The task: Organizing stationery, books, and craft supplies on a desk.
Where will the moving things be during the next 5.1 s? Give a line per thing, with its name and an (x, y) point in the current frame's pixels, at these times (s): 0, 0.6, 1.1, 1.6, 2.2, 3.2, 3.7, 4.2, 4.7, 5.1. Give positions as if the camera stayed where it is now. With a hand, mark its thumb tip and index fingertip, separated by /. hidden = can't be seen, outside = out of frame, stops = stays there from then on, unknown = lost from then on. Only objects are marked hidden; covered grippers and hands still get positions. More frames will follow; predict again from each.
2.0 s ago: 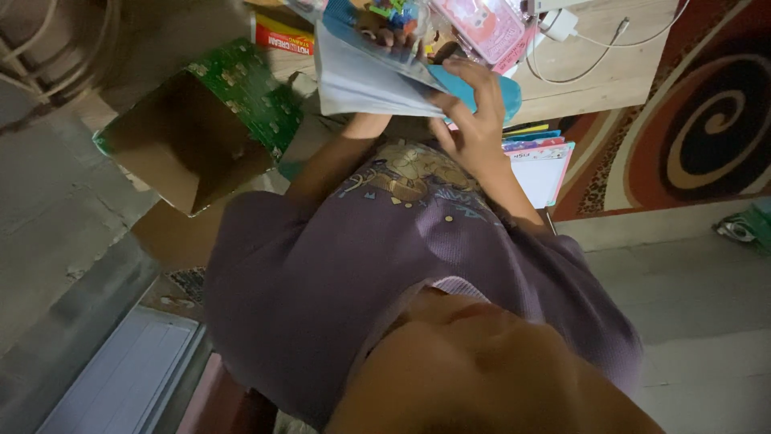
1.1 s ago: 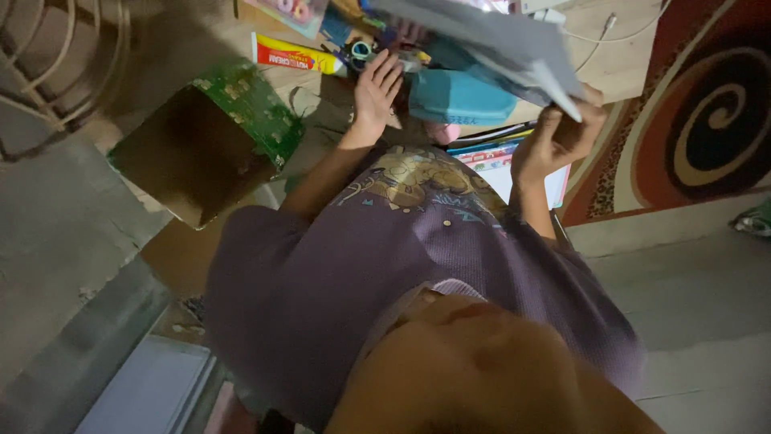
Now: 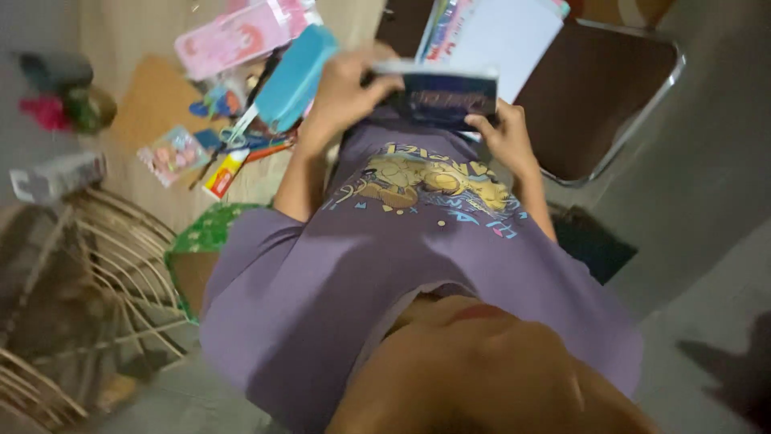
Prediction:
dark blue Best One notebook: (443, 94) (468, 68) outside (481, 54) stops
blue Doraemon pencil case: (295, 78) (295, 78) (295, 78) (295, 78) (295, 78) (304, 75) (276, 84) (237, 149) (225, 174) (204, 167)
left hand: (398, 80)/(392, 62) (436, 90)/(433, 69) (430, 50)/(406, 28) (395, 122)/(385, 99) (315, 153)/(285, 141) (324, 105)/(277, 84) (307, 114)/(266, 97) (278, 157)/(253, 151) (258, 173)/(246, 176) (241, 168)/(230, 171)
right hand: (471, 121)/(471, 107) (490, 79)/(497, 60) (468, 3)/outside (415, 109)/(405, 79) (324, 144)/(298, 124) (337, 51)/(335, 13) (313, 53)/(303, 24) (267, 115)/(246, 104) (273, 101)/(256, 100) (289, 86)/(274, 80)

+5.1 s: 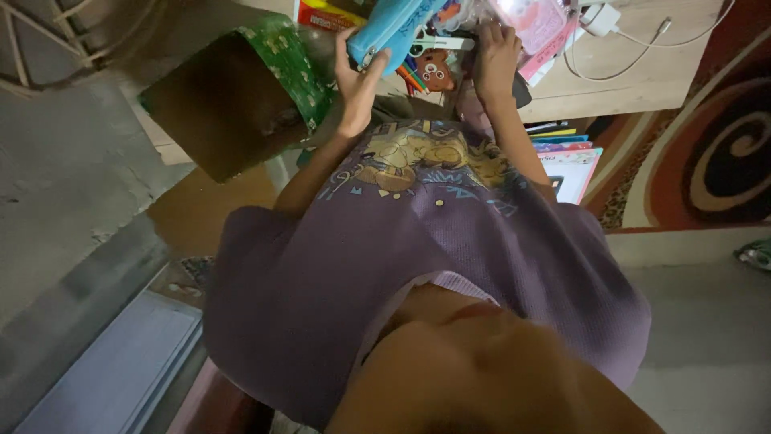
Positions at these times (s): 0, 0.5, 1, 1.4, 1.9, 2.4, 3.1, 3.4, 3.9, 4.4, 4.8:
blue Doraemon pencil case: (395, 27) (393, 27) (426, 56) (426, 97) (425, 126) (421, 124) (405, 157) (401, 158) (399, 137) (397, 157) (406, 131)
black pen: hidden hidden (503, 66) (517, 100) (492, 95) (488, 78) (437, 133) (427, 140) (469, 118) (439, 120) (449, 93)
left hand: (386, 53)/(364, 29) (377, 62)/(354, 39) (401, 78)/(379, 50) (408, 104)/(386, 76) (414, 119)/(393, 93) (414, 119)/(391, 90) (430, 151)/(408, 106) (423, 151)/(406, 110) (368, 125)/(360, 84) (365, 112)/(369, 66) (420, 113)/(390, 61)
right hand: (482, 45)/(482, 23) (493, 44)/(492, 20) (525, 72)/(482, 82) (545, 82)/(501, 71) (515, 96)/(483, 87) (476, 89)/(469, 76) (422, 145)/(418, 130) (430, 142)/(419, 135) (479, 106)/(468, 108) (432, 151)/(429, 105) (441, 97)/(440, 87)

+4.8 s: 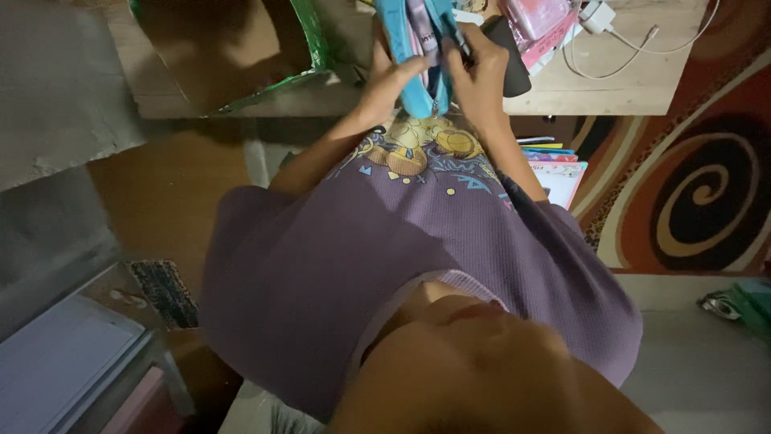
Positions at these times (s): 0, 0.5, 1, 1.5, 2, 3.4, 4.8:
blue Doraemon pencil case: (418, 51) (420, 55) (419, 52) (418, 50) (415, 48) (440, 45) (498, 210)
black pen: (459, 39) (493, 46) (432, 49) hidden hidden hidden hidden
left hand: (427, 61)/(400, 9) (420, 77)/(405, 8) (412, 75)/(415, 52) (418, 97)/(431, 61) (405, 86)/(400, 59) (420, 138)/(434, 75) (469, 220)/(490, 184)
right hand: (451, 42)/(450, 32) (485, 49)/(492, 33) (440, 70)/(424, 55) (416, 121)/(424, 88) (434, 134)/(413, 113) (437, 68)/(449, 67) (477, 220)/(498, 216)

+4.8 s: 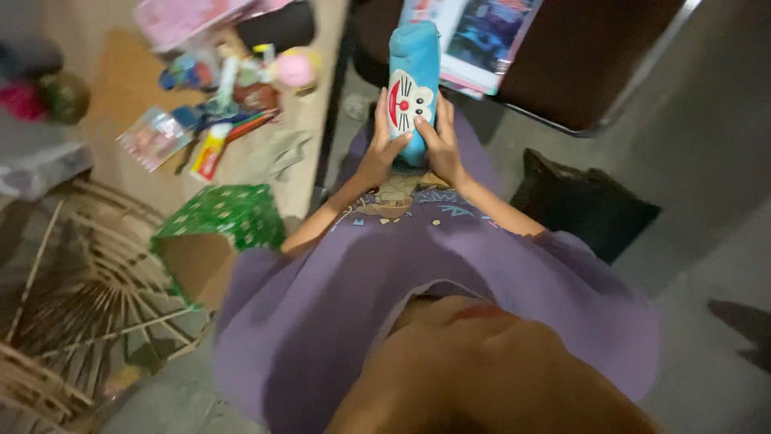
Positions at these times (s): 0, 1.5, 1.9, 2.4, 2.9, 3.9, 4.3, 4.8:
blue Doraemon pencil case: (413, 93) (499, 35) (509, 23) (509, 23) (509, 23) hidden hidden hidden
left hand: (408, 135)/(384, 90) (485, 65)/(471, 47) (468, 80)/(447, 50) (367, 128)/(323, 101) (272, 164)/(231, 161) (247, 105)/(209, 110) (238, 103)/(206, 109) (183, 120)/(157, 133)
right hand: (419, 118)/(433, 85) (466, 74)/(485, 52) (479, 66)/(498, 24) (363, 133)/(335, 94) (266, 169)/(223, 153) (224, 77)/(197, 73) (219, 77)/(194, 76) (176, 104)/(145, 105)

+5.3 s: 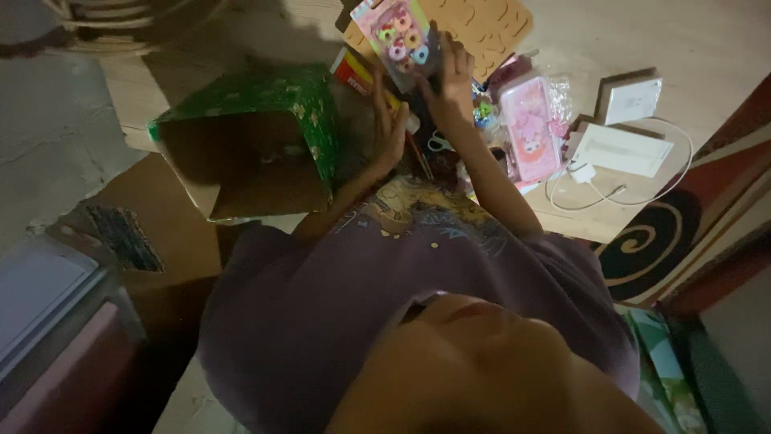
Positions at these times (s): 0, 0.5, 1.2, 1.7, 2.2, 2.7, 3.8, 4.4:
pack of donut erasers: (395, 39) (403, 41) (443, 80) (486, 126) (480, 136) (486, 152) (461, 163) (461, 163)
dark blue card holder with strap: (431, 54) (440, 66) (452, 138) (467, 168) (483, 169) hidden (465, 185) (465, 185)
small green and blue toy packet: (484, 112) (484, 112) (484, 112) hidden hidden hidden (483, 112) (490, 132)
left hand: (405, 102)/(378, 71) (397, 84)/(383, 66) (431, 111)/(422, 84) (458, 136)/(467, 111) (444, 130)/(466, 113) (446, 131)/(452, 109) (444, 111)/(449, 84) (424, 148)/(427, 129)
right hand: (418, 75)/(443, 31) (427, 76)/(440, 43) (458, 123)/(472, 99) (478, 163)/(496, 152) (479, 179)/(493, 162) (475, 161)/(490, 139) (476, 126)/(503, 104) (482, 142)/(500, 134)

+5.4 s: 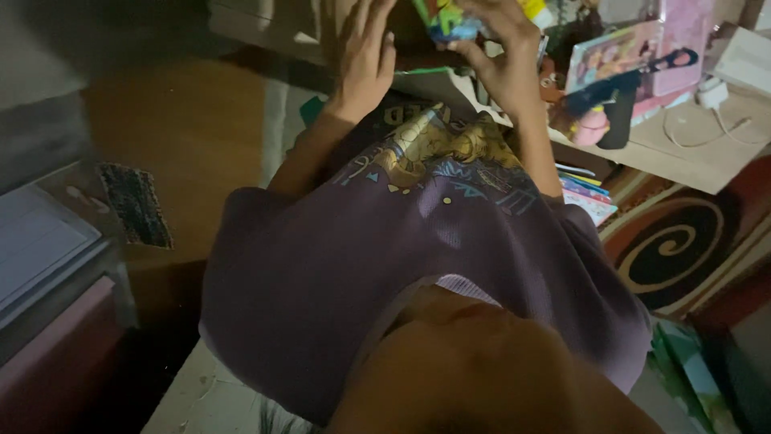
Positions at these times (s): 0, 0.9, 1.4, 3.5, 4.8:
dark blue card holder with strap: (599, 94) (599, 94) (599, 94) (673, 98) (698, 94)
left hand: (387, 32)/outside (392, 52)/(404, 13) (465, 60)/(490, 22) unknown
right hand: (458, 37)/outside (419, 39)/(427, 16) (515, 53)/(519, 35) (664, 94)/(699, 82) (619, 86)/(633, 70)

